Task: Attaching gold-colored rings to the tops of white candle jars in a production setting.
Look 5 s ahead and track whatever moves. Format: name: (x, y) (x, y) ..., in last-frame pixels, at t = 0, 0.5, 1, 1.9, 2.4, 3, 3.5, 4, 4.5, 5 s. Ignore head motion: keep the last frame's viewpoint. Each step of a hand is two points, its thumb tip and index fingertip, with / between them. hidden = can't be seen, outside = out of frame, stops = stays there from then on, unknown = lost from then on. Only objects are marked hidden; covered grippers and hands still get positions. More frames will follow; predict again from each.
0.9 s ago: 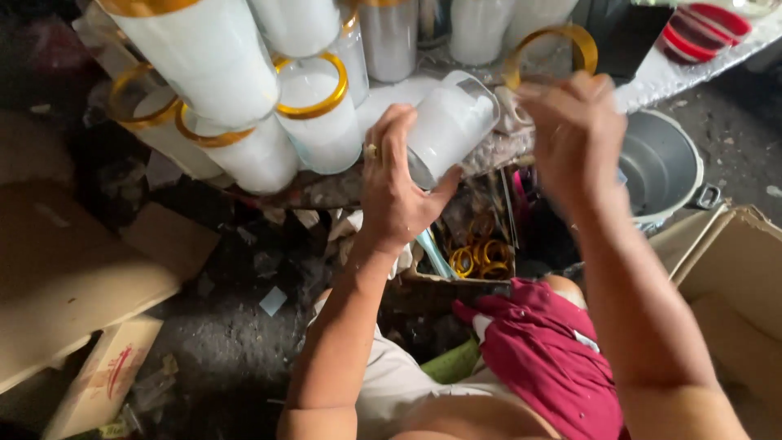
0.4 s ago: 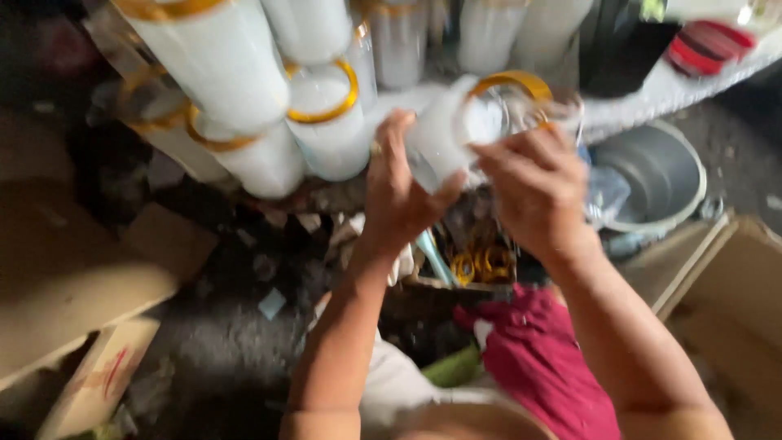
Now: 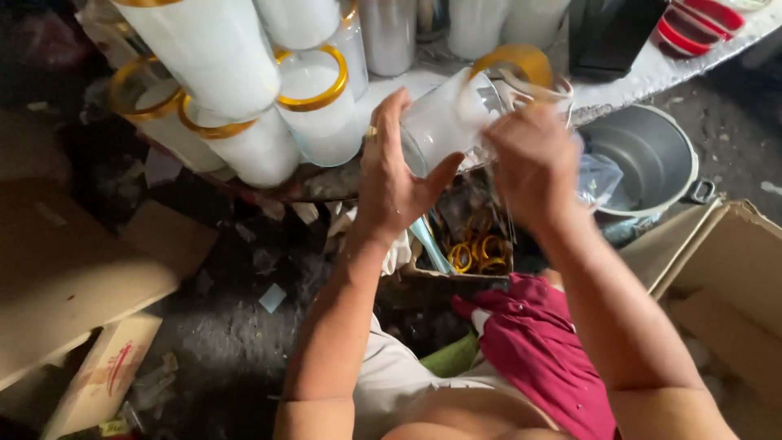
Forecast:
white candle in clear glass jar: (445, 123) (446, 119) (444, 118) (442, 114) (441, 116) (443, 117) (453, 120) (461, 136) (474, 123) (473, 112)
gold ring: (507, 84) (463, 120) (523, 49) (546, 56) (457, 115) (458, 107) (557, 39) (490, 113) (577, 37) (506, 116)
left hand: (460, 155)/(404, 93) (464, 151)/(413, 92) (462, 156)/(412, 100) (456, 152)/(408, 95) (453, 151)/(405, 101) (452, 157)/(407, 103) (456, 164)/(421, 113) (460, 167)/(428, 113) (474, 178)/(442, 112) (470, 170)/(445, 76)
right hand: (497, 130)/(478, 124) (486, 142)/(476, 144) (490, 97)/(479, 103) (518, 93)/(508, 108) (482, 133)/(477, 140) (457, 139)/(467, 157) (519, 86)/(511, 83) (497, 132)/(482, 139) (544, 80)/(529, 76) (502, 148)/(488, 147)

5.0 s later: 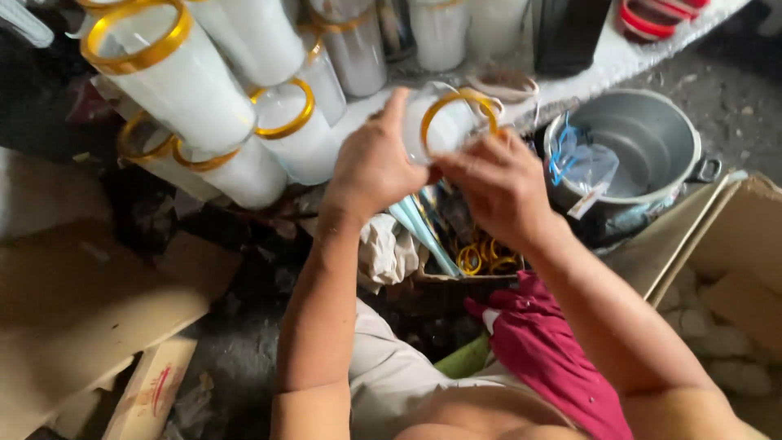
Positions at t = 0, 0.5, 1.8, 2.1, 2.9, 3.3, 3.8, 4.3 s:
white candle in clear glass jar: (436, 125) (405, 111) (450, 70) (411, 95) (429, 90) (465, 137) (462, 135) (446, 131)
gold ring: (459, 126) (506, 67) (553, 78) (502, 67) (553, 51) (491, 42) (502, 83) (550, 57)
left hand: (439, 178)/(408, 96) (436, 157)/(375, 86) (418, 86)/outside (436, 135)/(375, 69) (454, 136)/(390, 69) (467, 160)/(437, 99) (464, 170)/(425, 107) (463, 163)/(404, 100)
right hand: (460, 156)/(447, 156) (498, 101)/(496, 87) (568, 102)/(567, 119) (517, 94)/(515, 86) (552, 79)/(551, 64) (454, 118)/(470, 49) (487, 133)/(495, 54) (549, 92)/(554, 67)

